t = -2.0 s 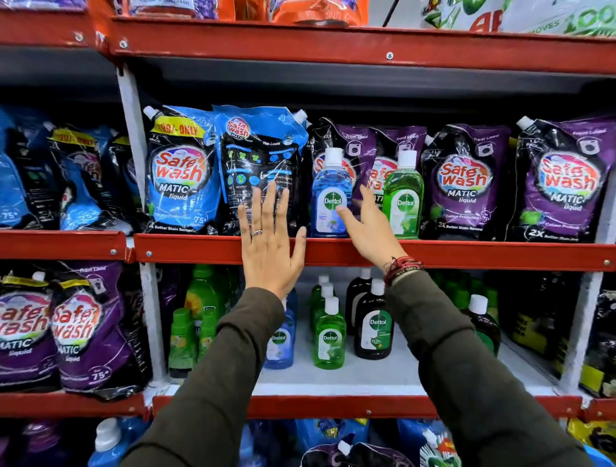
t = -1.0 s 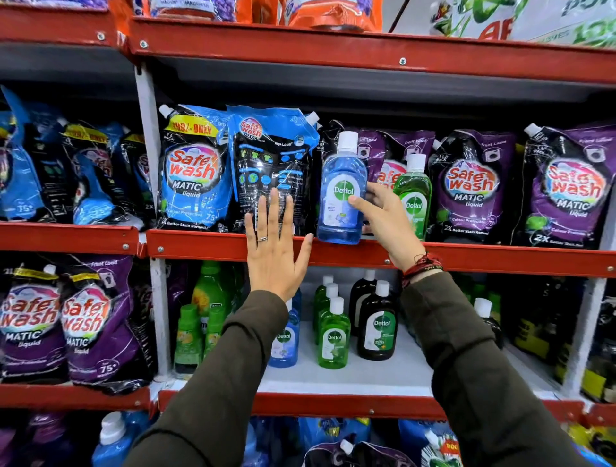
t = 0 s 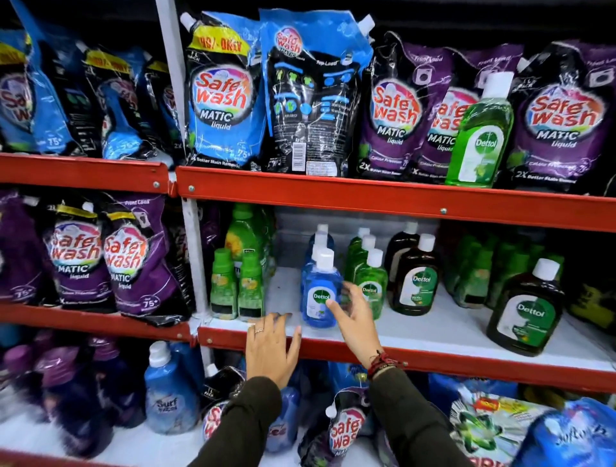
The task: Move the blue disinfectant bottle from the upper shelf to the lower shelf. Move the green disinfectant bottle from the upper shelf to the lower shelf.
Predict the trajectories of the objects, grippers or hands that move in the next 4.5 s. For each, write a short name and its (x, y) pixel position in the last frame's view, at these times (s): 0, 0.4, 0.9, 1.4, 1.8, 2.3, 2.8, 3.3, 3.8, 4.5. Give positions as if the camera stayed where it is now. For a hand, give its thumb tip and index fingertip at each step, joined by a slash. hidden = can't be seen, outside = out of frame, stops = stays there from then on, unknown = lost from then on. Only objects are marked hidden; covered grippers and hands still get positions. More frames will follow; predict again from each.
green Dettol disinfectant bottle: (481, 137) (481, 137) (481, 137) (481, 137) (481, 137) (483, 139) (498, 115) (454, 199) (385, 291) (370, 305)
left hand: (296, 330)/(283, 325) (298, 329)/(288, 318) (296, 327)/(287, 313) (327, 314)/(308, 278) (397, 227)/(383, 183) (408, 206)/(392, 169) (412, 209)/(392, 172) (383, 255)/(368, 217) (323, 322)/(298, 292) (314, 328)/(289, 313)
right hand: (329, 302)/(334, 285) (324, 308)/(331, 291) (323, 309)/(334, 289) (372, 290)/(382, 267) (465, 192)/(495, 165) (493, 152)/(495, 137) (509, 120)/(517, 105) (464, 204)/(474, 182) (397, 300)/(402, 282) (383, 314)/(387, 300)

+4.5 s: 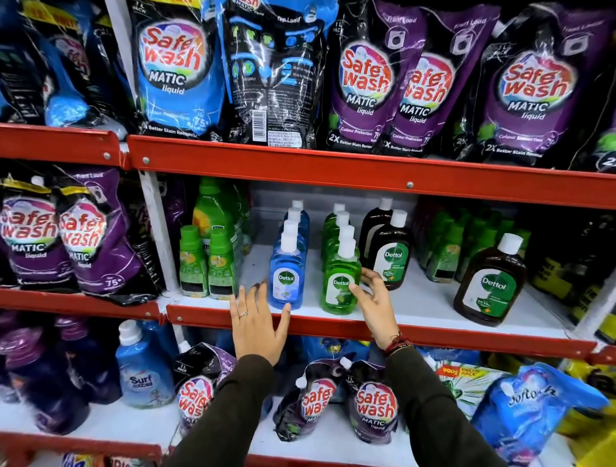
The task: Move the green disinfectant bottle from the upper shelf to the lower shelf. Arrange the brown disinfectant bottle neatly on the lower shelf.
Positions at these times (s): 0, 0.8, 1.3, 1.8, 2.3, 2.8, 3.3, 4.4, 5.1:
brown Dettol disinfectant bottle: (492, 283) (492, 283) (492, 283) (500, 284) (434, 271) (406, 276) (410, 275) (410, 275) (403, 277)
left hand: (285, 304)/(261, 290) (309, 315)/(298, 291) (337, 326)/(325, 321) (338, 325)/(327, 323) (336, 326)/(327, 322) (337, 326)/(331, 318) (401, 306)/(385, 272) (389, 287)/(379, 268) (336, 278)/(331, 261)
right hand: (353, 289)/(358, 275) (394, 289)/(402, 273) (494, 281)/(543, 274) (487, 291)/(508, 282) (427, 281)/(441, 261) (403, 290)/(410, 269) (426, 272)/(428, 263) (436, 284)/(431, 270) (363, 282)/(360, 266)

